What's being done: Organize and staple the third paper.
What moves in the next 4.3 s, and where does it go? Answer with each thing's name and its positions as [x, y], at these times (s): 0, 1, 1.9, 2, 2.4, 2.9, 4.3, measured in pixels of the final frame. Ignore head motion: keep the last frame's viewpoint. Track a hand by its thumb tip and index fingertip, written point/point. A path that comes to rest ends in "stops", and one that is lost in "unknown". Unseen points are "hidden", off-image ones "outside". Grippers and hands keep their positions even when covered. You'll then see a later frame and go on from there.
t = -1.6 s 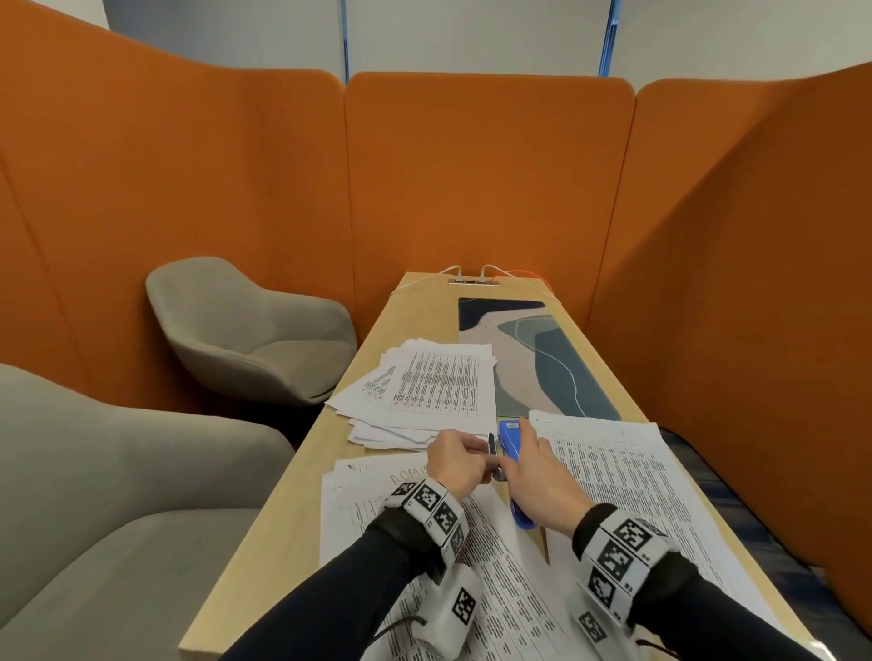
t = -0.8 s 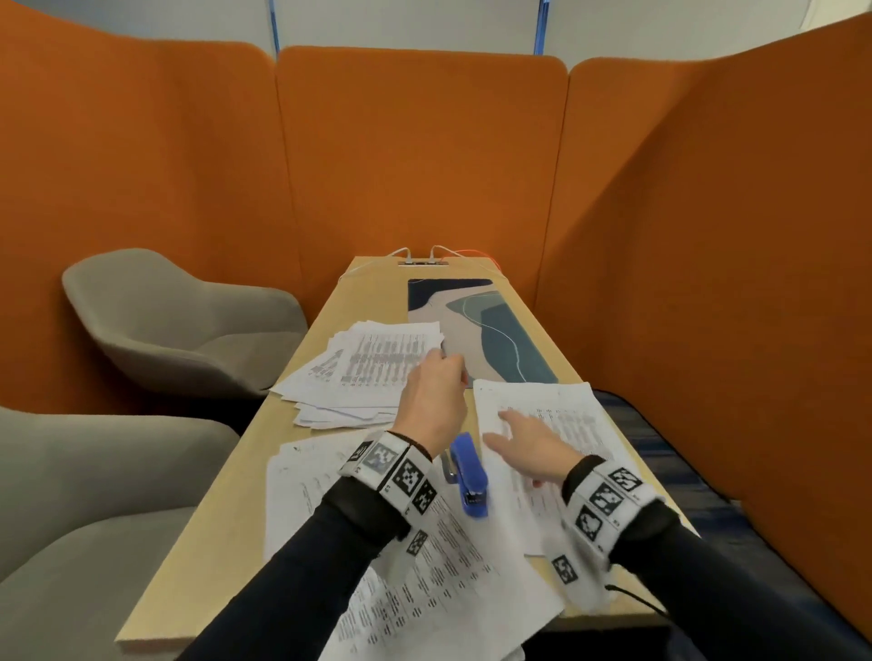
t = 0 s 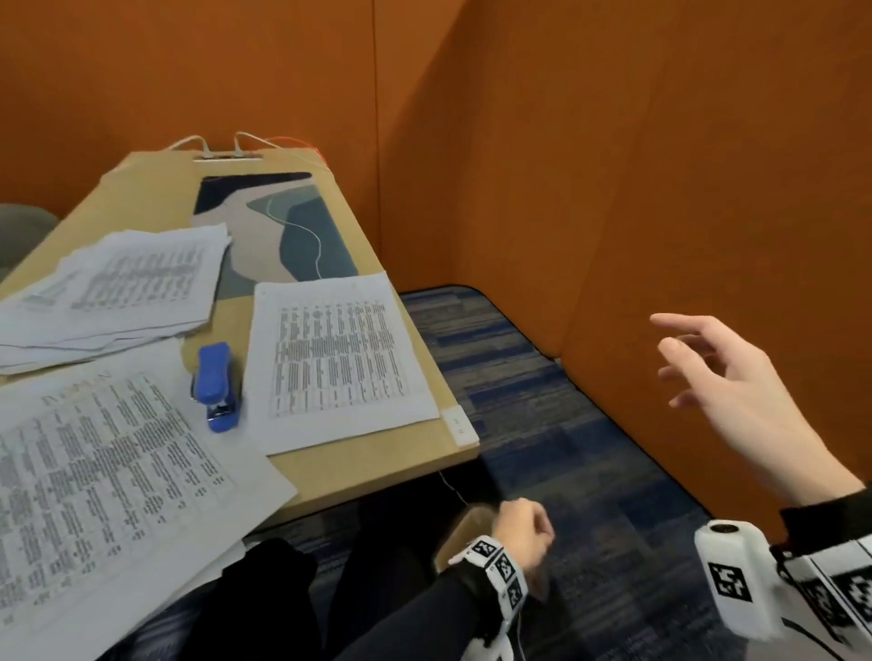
blue stapler: [214, 384] [214, 384] [154, 353] [139, 350] [11, 350] outside outside
printed paper set marked ADMIN: [95, 497] [95, 497] [161, 455] [159, 450] [114, 434] outside outside
left hand: [543, 529]/[552, 535] [465, 485]/[476, 480] [23, 441]/[4, 374] [21, 439]/[4, 374] outside outside outside
right hand: [667, 341]/[648, 314] [436, 277]/[413, 273] [191, 339]/[201, 323] [175, 335]/[187, 322] [114, 343]/[144, 307] [32, 212]/[23, 182] outside

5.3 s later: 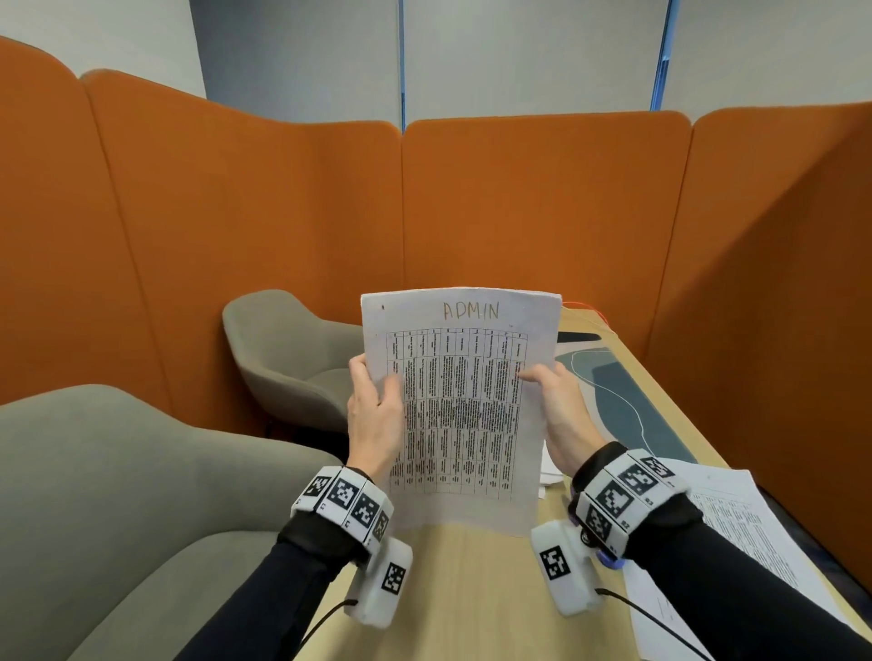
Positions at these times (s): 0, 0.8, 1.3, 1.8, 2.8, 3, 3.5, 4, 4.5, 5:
blue stapler: [599, 540] [599, 540] [599, 540] [599, 540] [552, 510] [503, 418] [391, 423] [383, 409] [379, 412] [533, 425]
printed paper set marked ADMIN: [456, 410] [455, 410] [490, 546] [483, 565] [477, 584] [473, 581] [471, 563] [473, 559] [474, 566] [457, 525]
left hand: [392, 371]/[388, 361] [385, 386]/[387, 393] [419, 436]/[427, 423] [414, 452]/[423, 436] [397, 486]/[395, 480] [398, 478]/[396, 474] [412, 465]/[412, 463] [425, 455]/[420, 455] [428, 487]/[416, 456] [406, 421]/[412, 435]
right hand: [519, 372]/[516, 361] [513, 374]/[507, 355] [542, 494]/[527, 488] [543, 475]/[531, 472] [585, 490]/[582, 512] [539, 414]/[549, 421] [426, 417]/[446, 424] [419, 401]/[425, 436] [408, 407]/[418, 442] [551, 389]/[533, 415]

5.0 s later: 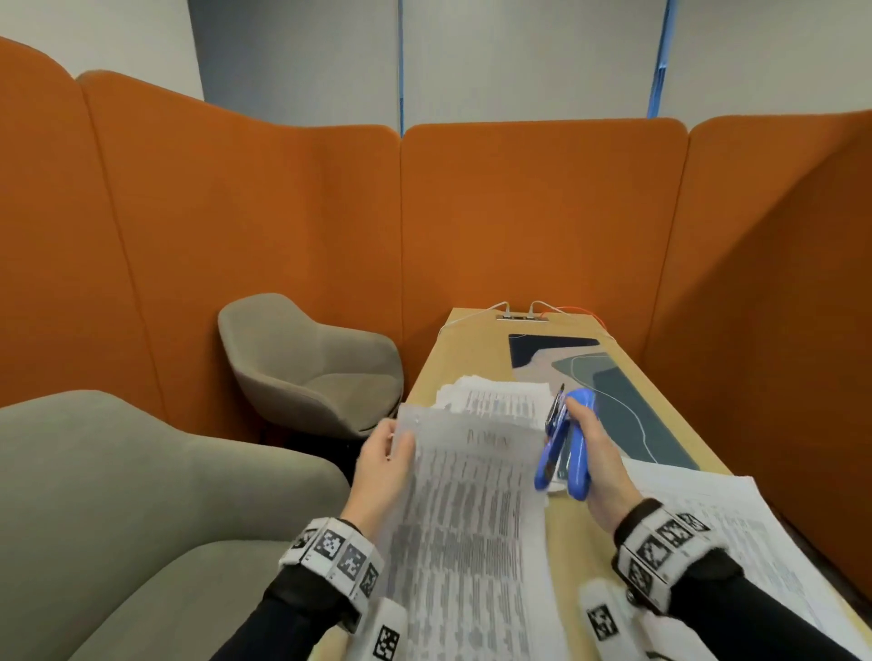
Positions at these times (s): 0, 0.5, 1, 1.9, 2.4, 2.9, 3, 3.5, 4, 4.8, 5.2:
blue stapler: [568, 443] [691, 494] [789, 552] [677, 502] [620, 510] [597, 543] [596, 542] [562, 538] [536, 518] [465, 540] [462, 542]
printed paper set marked ADMIN: [467, 538] [594, 509] [706, 548] stops
printed paper set with table: [497, 420] [501, 420] [503, 421] [509, 431] [500, 563] [497, 591] [497, 589] [500, 615] [503, 615] [491, 638] [487, 634]
left hand: [411, 429]/[416, 443] [540, 438]/[535, 431] [529, 475]/[515, 446] [492, 465]/[487, 467] [554, 654]/outside [455, 513]/[415, 477] [441, 516]/[418, 481] [434, 514]/[421, 500] [434, 527]/[418, 499] [439, 610]/[416, 514] [436, 615]/[417, 516]
right hand: [558, 396]/[539, 423] [663, 449]/[662, 487] [745, 517]/[765, 560] [641, 458]/[639, 494] [594, 474]/[597, 506] [557, 506]/[566, 540] [556, 505]/[564, 539] [523, 503]/[537, 533] [502, 492]/[524, 515] [446, 538]/[458, 509] [446, 528]/[457, 510]

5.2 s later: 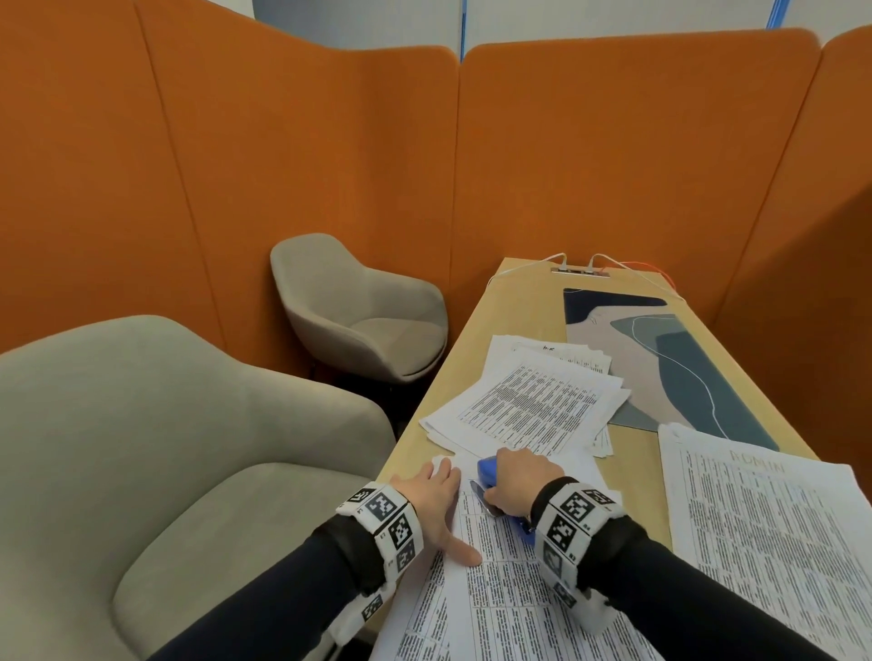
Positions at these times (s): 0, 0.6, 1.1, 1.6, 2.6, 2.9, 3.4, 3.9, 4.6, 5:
blue stapler: [504, 495] [502, 501] [487, 477] [593, 507] [573, 500] [564, 490] [550, 473] [546, 458] [565, 462] [578, 477]
printed paper set with table: [525, 586] [521, 580] [513, 568] [541, 572] [544, 575] [543, 570] [543, 569] [546, 559] [568, 585] [568, 585]
left hand: [473, 561]/[458, 464] [476, 561]/[458, 463] [476, 558]/[455, 462] [477, 554]/[472, 460] [543, 544]/[525, 464] [543, 541]/[522, 462] [539, 533]/[515, 459] [540, 530]/[515, 459] [548, 446]/[544, 436] [539, 432]/[543, 431]
right hand: [489, 479]/[501, 463] [481, 480]/[494, 440] [483, 467]/[479, 438] [576, 478]/[565, 444] [562, 472]/[551, 444] [557, 469]/[547, 440] [543, 456]/[542, 435] [537, 433]/[536, 415] [563, 438]/[564, 399] [572, 456]/[560, 414]

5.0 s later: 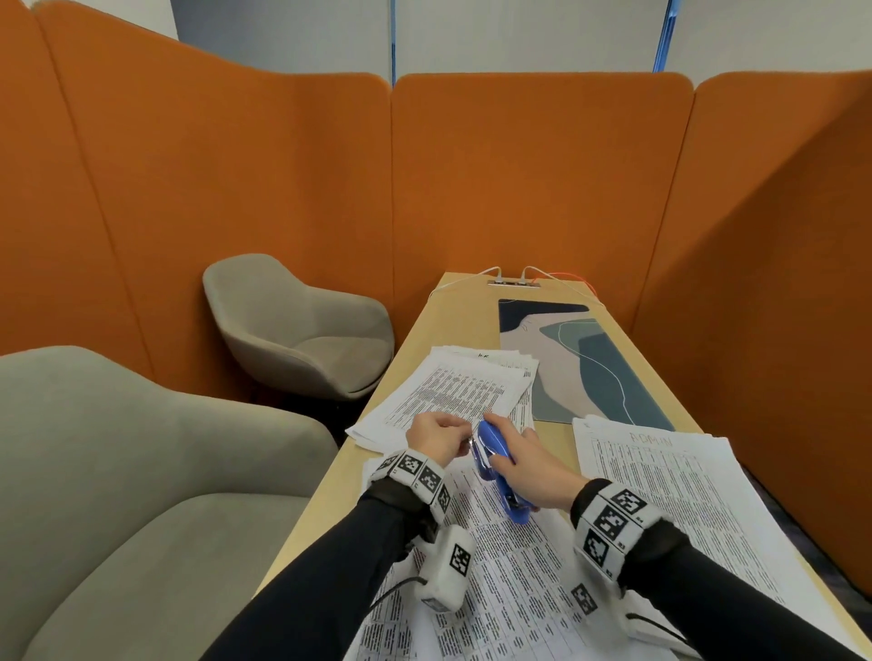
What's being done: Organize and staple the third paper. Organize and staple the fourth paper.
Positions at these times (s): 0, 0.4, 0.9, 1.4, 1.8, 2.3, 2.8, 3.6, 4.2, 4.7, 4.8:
blue stapler: [500, 469] [551, 484] [552, 478] stops
printed paper set with table: [497, 559] [497, 559] [497, 559] [497, 559] [497, 559] [497, 559] [497, 559] [482, 549] [463, 476] [464, 356] [459, 347]
left hand: [466, 432]/[469, 430] [444, 421]/[449, 429] [630, 446]/[642, 447] outside outside outside [557, 435]/[557, 435] [429, 505]/[402, 446] [419, 408]/[430, 378] [393, 329]/[390, 321] [389, 333]/[386, 325]
right hand: [494, 450]/[484, 413] [540, 462]/[545, 450] [707, 458]/[700, 419] outside outside outside [618, 499]/[605, 510] [531, 481]/[524, 482] [510, 420]/[512, 407] [530, 347]/[533, 323] [516, 347]/[521, 319]

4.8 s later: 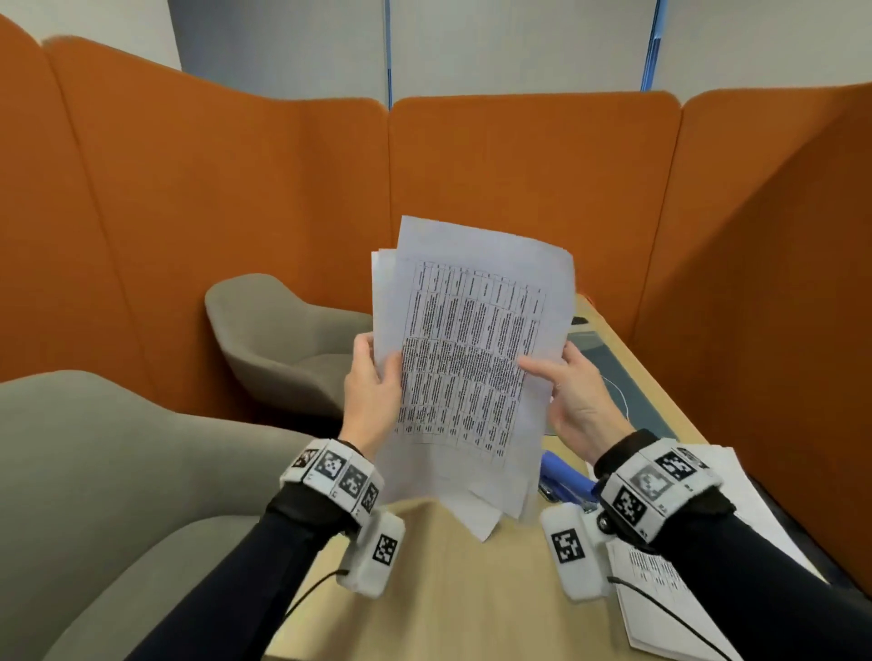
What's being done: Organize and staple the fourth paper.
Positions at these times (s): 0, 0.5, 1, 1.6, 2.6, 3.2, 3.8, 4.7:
blue stapler: [565, 480] [565, 480] [565, 480] [565, 480] [565, 480] [565, 480] [558, 483] [436, 418]
printed paper set with table: [463, 364] [432, 343] [440, 378] [425, 381] [416, 380] [473, 536] [465, 566] [468, 543]
left hand: [393, 351]/[390, 343] [374, 356]/[356, 319] [383, 357]/[359, 325] [357, 357]/[361, 354] [353, 368]/[356, 362] [382, 447]/[389, 446] [383, 482]/[380, 478] [405, 464]/[399, 456]
right hand: [519, 362]/[523, 334] [498, 338]/[494, 314] [490, 353]/[497, 336] [479, 357]/[475, 345] [472, 378]/[469, 355] [527, 511]/[514, 499] [545, 462]/[558, 461] [418, 398]/[444, 405]

